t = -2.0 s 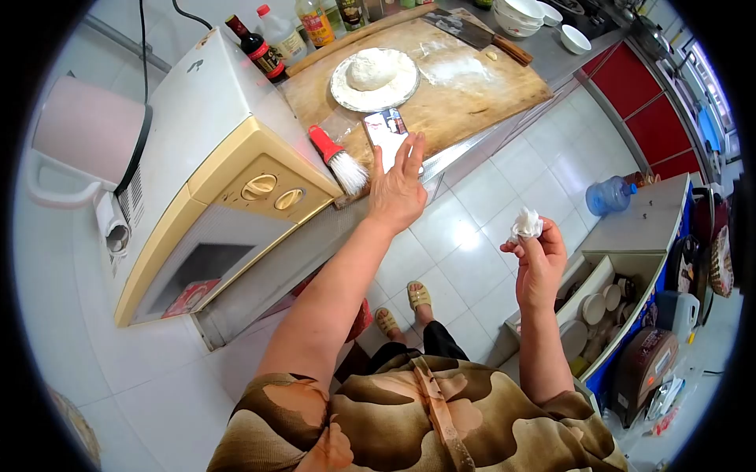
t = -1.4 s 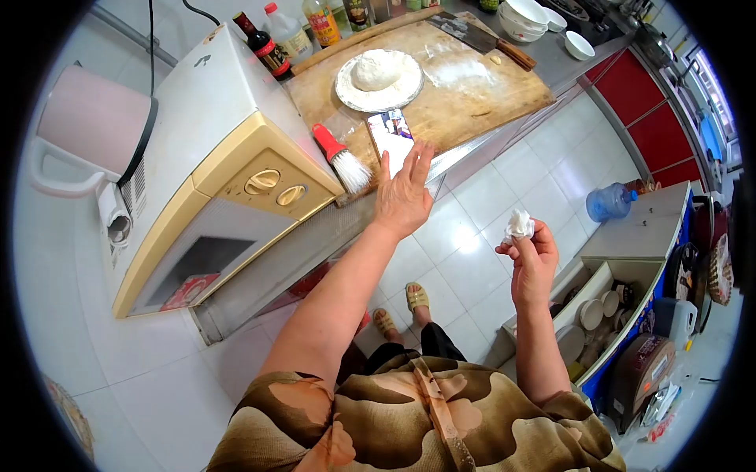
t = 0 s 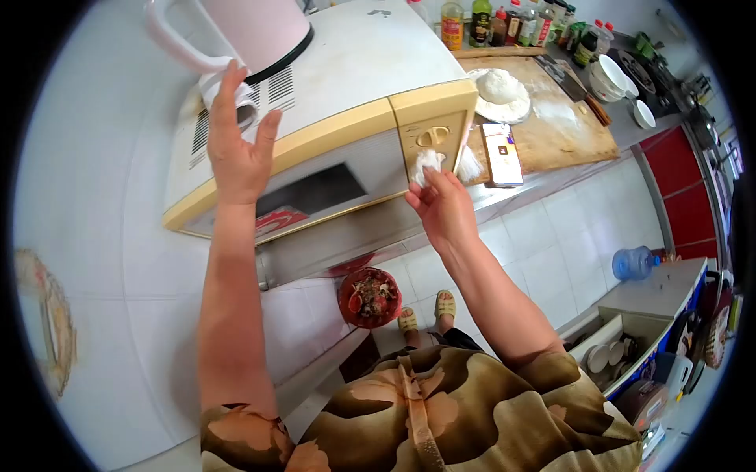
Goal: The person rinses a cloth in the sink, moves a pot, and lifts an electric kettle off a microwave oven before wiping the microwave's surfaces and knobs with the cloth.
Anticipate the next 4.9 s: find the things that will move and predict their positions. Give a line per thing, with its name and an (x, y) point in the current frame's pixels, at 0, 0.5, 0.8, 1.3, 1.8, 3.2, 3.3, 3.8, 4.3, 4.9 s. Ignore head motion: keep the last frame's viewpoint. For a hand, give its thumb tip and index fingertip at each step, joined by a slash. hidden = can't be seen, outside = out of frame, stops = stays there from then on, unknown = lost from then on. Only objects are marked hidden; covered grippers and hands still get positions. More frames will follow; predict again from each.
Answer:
crumpled white wiping cloth: (428, 164) (419, 143) (419, 152) (419, 148) (449, 136) (442, 139) (441, 137) (430, 146) (425, 148) (442, 141)
right hand: (425, 167)/(422, 167) (426, 139)/(418, 141) (424, 143)/(416, 143) (426, 137)/(415, 141) (449, 142)/(454, 130) (445, 148)/(448, 137) (445, 152)/(448, 141) (433, 158)/(438, 145) (433, 162)/(432, 148) (446, 154)/(449, 140)

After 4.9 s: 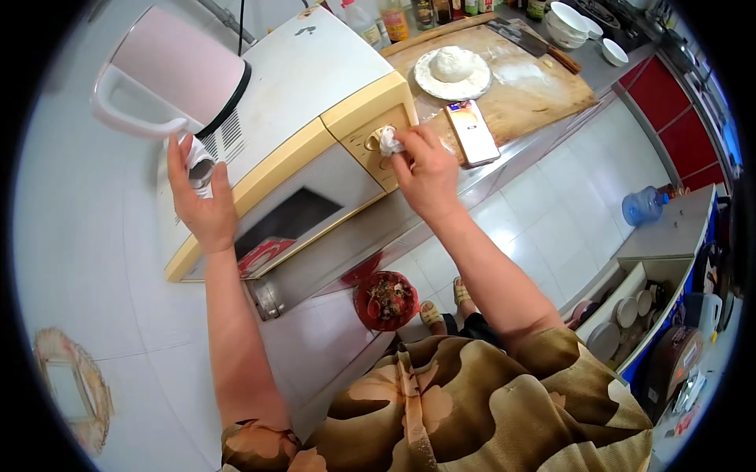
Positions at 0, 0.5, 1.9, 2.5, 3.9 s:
crumpled white wiping cloth: (389, 140) (388, 141) (389, 145) (395, 158) (367, 166)
left hand: (223, 157)/(174, 135) (214, 179)/(167, 160) (421, 269)/(408, 239) (236, 248)/(202, 229) (214, 163)/(201, 153)
right hand: (396, 152)/(394, 138) (396, 149)/(394, 137) (401, 155)/(395, 140) (403, 168)/(399, 157) (380, 172)/(370, 164)

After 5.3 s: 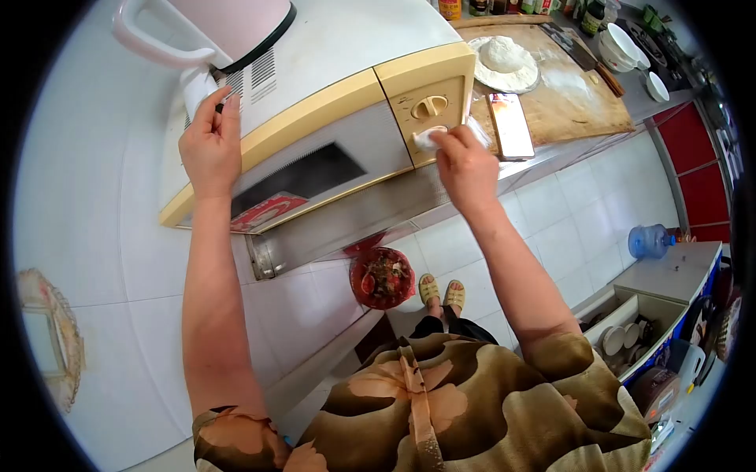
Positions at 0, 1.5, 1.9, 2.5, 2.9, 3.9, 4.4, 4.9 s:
crumpled white wiping cloth: (426, 140) (427, 153) (436, 153) (433, 137) (426, 139) (436, 116) (428, 115) (436, 138)
right hand: (443, 148)/(436, 137) (430, 146)/(430, 142) (437, 154)/(436, 149) (440, 151)/(436, 140) (441, 147)/(434, 139) (444, 123)/(439, 110) (445, 125)/(443, 107) (448, 148)/(443, 133)

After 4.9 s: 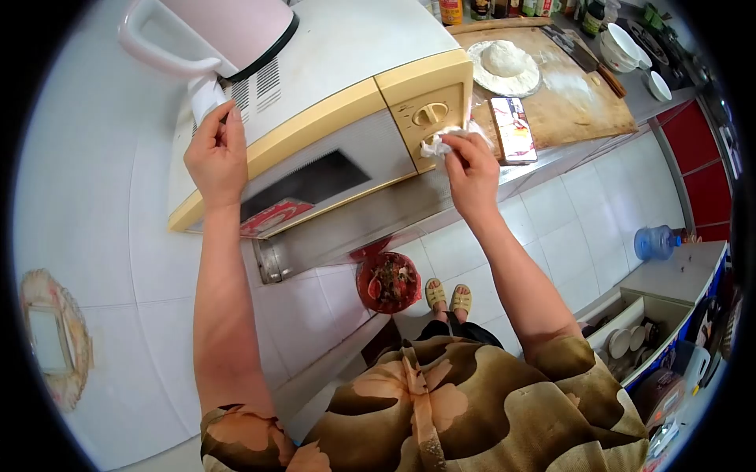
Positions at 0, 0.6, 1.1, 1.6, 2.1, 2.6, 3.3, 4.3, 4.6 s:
crumpled white wiping cloth: (437, 144) (408, 137) (403, 138) (446, 132) (437, 140) (428, 149) (435, 140) (432, 143) (437, 159)
right hand: (449, 153)/(444, 139) (410, 157)/(419, 122) (413, 154)/(421, 116) (439, 150)/(438, 133) (442, 141)/(441, 138) (430, 147)/(437, 136) (432, 150)/(431, 147) (437, 151)/(435, 145) (442, 165)/(441, 159)

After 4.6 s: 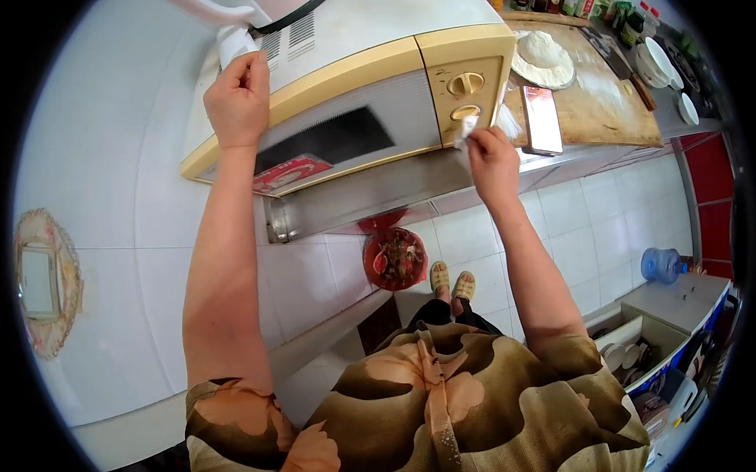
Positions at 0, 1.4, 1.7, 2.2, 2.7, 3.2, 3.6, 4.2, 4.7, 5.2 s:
crumpled white wiping cloth: (465, 133) (465, 144) (466, 121) (360, 151) (316, 148) (348, 169) (385, 156) (278, 156) (286, 159) (340, 164)
right hand: (470, 140)/(470, 134) (472, 136)/(468, 133) (466, 130)/(475, 116) (362, 154)/(367, 148) (322, 141)/(323, 146) (355, 162)/(353, 166) (379, 150)/(376, 153) (280, 150)/(277, 158) (290, 150)/(289, 158) (347, 152)/(343, 156)

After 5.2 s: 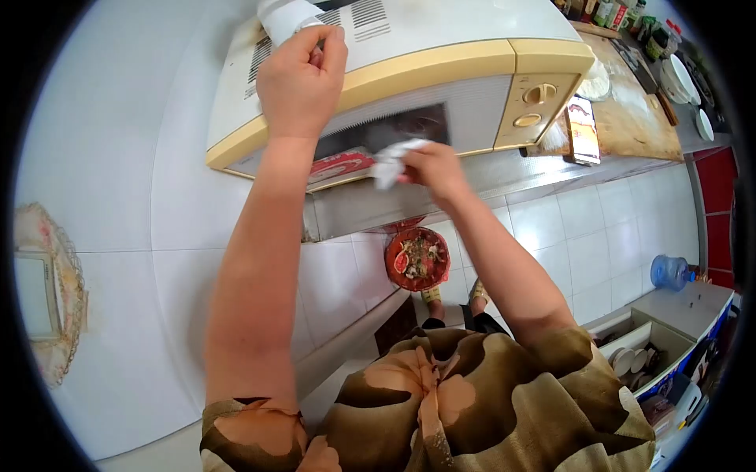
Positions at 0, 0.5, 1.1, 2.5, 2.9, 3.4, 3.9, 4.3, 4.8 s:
crumpled white wiping cloth: (393, 162) (464, 148) (398, 145) (537, 124) (530, 124) (513, 147) (534, 134) (508, 151) (537, 127)
right hand: (402, 150)/(396, 153) (459, 139)/(451, 140) (409, 136)/(406, 141) (538, 135)/(542, 140) (538, 136)/(539, 136) (522, 151)/(518, 144) (544, 129)/(538, 130) (513, 143)/(509, 145) (537, 136)/(539, 127)

